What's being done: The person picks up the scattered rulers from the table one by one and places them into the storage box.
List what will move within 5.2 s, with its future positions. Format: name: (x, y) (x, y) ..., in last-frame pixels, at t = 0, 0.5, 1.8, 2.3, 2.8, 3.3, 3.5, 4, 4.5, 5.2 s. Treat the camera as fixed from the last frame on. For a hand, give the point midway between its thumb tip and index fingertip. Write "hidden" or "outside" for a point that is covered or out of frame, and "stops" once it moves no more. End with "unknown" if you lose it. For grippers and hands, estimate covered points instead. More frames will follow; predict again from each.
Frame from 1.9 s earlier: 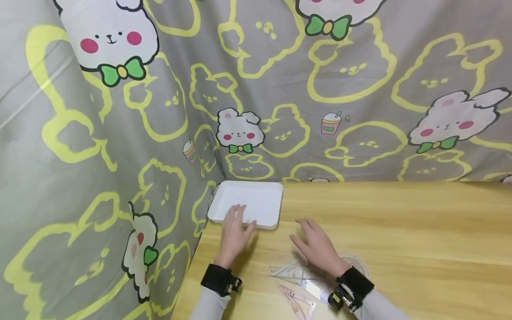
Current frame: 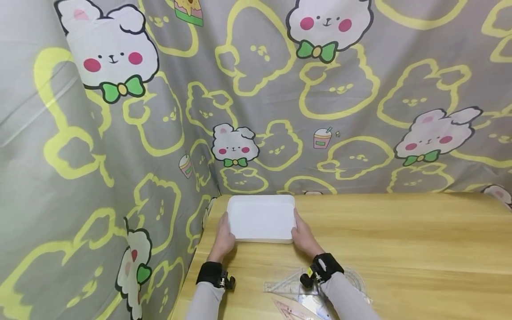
white plastic storage tray: (262, 218) (275, 220) (310, 225) (313, 225) (320, 232) stops
clear triangle ruler: (350, 301) (350, 301) (350, 301) (350, 301) (350, 301) (350, 301) (350, 301) (355, 295) (352, 284) (339, 258)
left hand: (231, 224) (244, 224) (281, 232) (283, 231) (291, 230) (349, 269) (359, 294) (354, 302) (350, 275) (333, 248)
right hand: (301, 218) (317, 220) (357, 229) (358, 226) (364, 233) (364, 251) (363, 259) (358, 269) (352, 271) (347, 249)

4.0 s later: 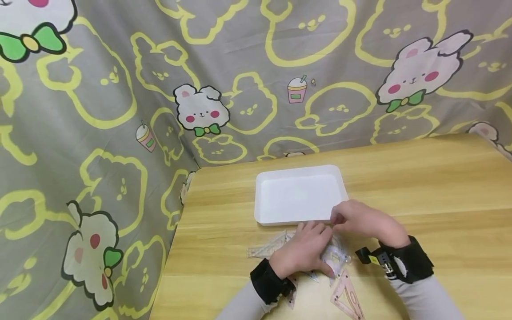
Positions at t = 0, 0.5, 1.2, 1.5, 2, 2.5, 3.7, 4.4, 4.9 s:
clear triangle ruler: (337, 256) (333, 246) (319, 220) (318, 206) (323, 206) (324, 209) hidden (318, 212) (318, 212)
pale pink straight ruler: (309, 256) (309, 256) (309, 256) (309, 256) (309, 256) (309, 256) (309, 256) (303, 252) (300, 250)
left hand: (337, 263) (331, 236) (313, 211) (311, 204) (316, 207) (319, 210) (317, 231) (301, 249) (302, 253)
right hand: (340, 229) (333, 233) (327, 211) (326, 199) (333, 200) (334, 202) (318, 223) (315, 254) (316, 255)

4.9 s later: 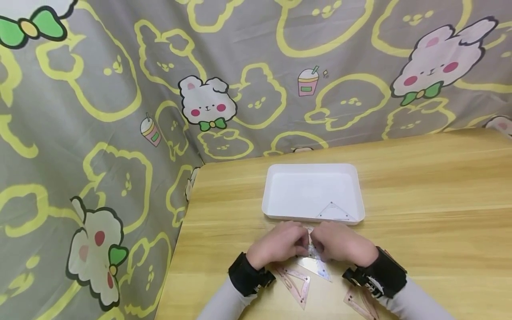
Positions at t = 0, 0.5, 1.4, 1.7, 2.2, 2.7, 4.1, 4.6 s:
pale pink straight ruler: (318, 251) (315, 237) (317, 223) (318, 219) (317, 208) (299, 202) (300, 210) (299, 211)
left hand: (313, 252) (315, 243) (312, 232) (313, 227) (309, 206) (291, 200) (295, 206) (295, 206)
right hand: (329, 254) (336, 245) (337, 231) (338, 227) (338, 207) (319, 201) stops

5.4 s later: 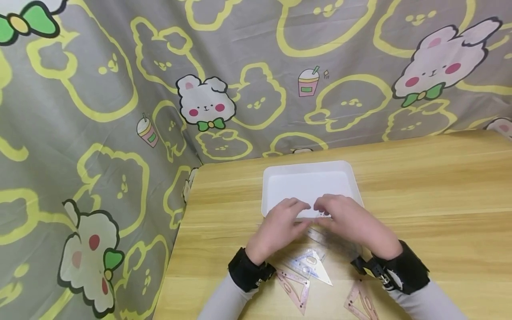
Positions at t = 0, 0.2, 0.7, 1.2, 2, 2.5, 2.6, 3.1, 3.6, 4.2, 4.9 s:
translucent pinkish straight ruler: (324, 241) (324, 242) (323, 243) (322, 244) (313, 220) (303, 209) (302, 208) (298, 212) stops
left hand: (317, 216) (323, 229) (326, 245) (320, 250) (308, 223) (293, 207) (290, 205) (290, 209) (293, 210) (294, 208) (287, 207)
right hand: (319, 218) (320, 226) (327, 243) (334, 253) (335, 227) (326, 206) (324, 204) (320, 209) (319, 210) (315, 209) (305, 213)

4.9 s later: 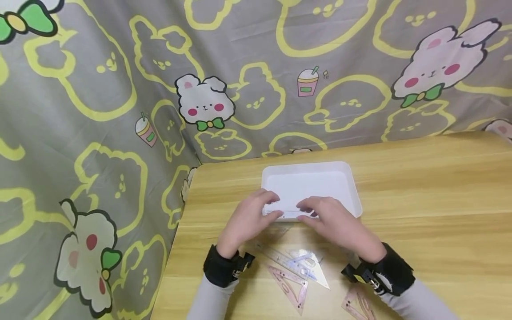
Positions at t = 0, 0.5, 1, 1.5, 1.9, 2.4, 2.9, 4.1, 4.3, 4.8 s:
clear straight ruler with dark markings: (284, 260) (284, 260) (281, 259) (283, 258) (280, 250) (288, 234) (300, 211) stops
left hand: (286, 208) (266, 235) (281, 255) (282, 261) (276, 252) (281, 235) (295, 210) (292, 210) (300, 213) (324, 265)
right hand: (303, 214) (286, 241) (293, 265) (298, 265) (293, 259) (304, 239) (321, 210) (318, 205) (319, 203) (328, 228)

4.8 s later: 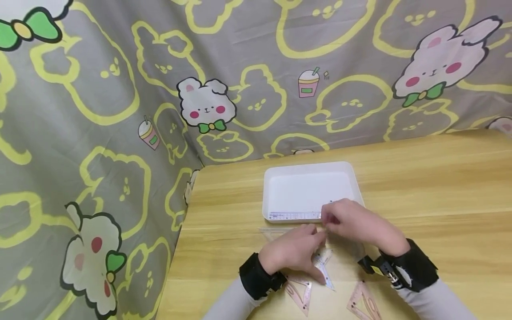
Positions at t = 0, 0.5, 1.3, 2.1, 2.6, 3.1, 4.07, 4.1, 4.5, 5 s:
bluish clear triangle ruler: (322, 268) (319, 263) (320, 255) (336, 204) (342, 196) (344, 200) (342, 207) (343, 208) (343, 208) (336, 210)
left hand: (328, 265) (317, 262) (317, 248) (333, 196) (338, 187) (340, 189) (342, 195) (342, 195) (346, 193) (340, 189)
right hand: (331, 228) (331, 260) (322, 248) (349, 197) (358, 186) (361, 190) (357, 197) (356, 197) (357, 194) (342, 196)

